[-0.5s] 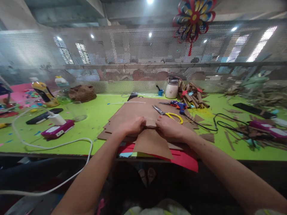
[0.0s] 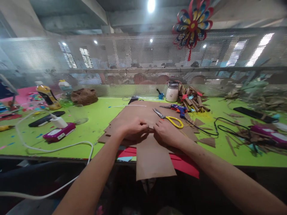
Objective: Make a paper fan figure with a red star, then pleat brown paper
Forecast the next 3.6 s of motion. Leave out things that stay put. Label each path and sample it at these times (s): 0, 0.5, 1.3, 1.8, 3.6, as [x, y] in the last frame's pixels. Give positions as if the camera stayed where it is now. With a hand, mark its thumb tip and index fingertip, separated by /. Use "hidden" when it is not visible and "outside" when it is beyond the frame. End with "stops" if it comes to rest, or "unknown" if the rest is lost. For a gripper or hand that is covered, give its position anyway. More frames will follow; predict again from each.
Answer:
brown paper strip: [153, 155] [155, 152] [159, 154] [162, 156] hidden
right hand: [158, 131]/[157, 131] [157, 126]/[156, 128] [156, 125]/[158, 130] [156, 128]/[156, 132] unknown

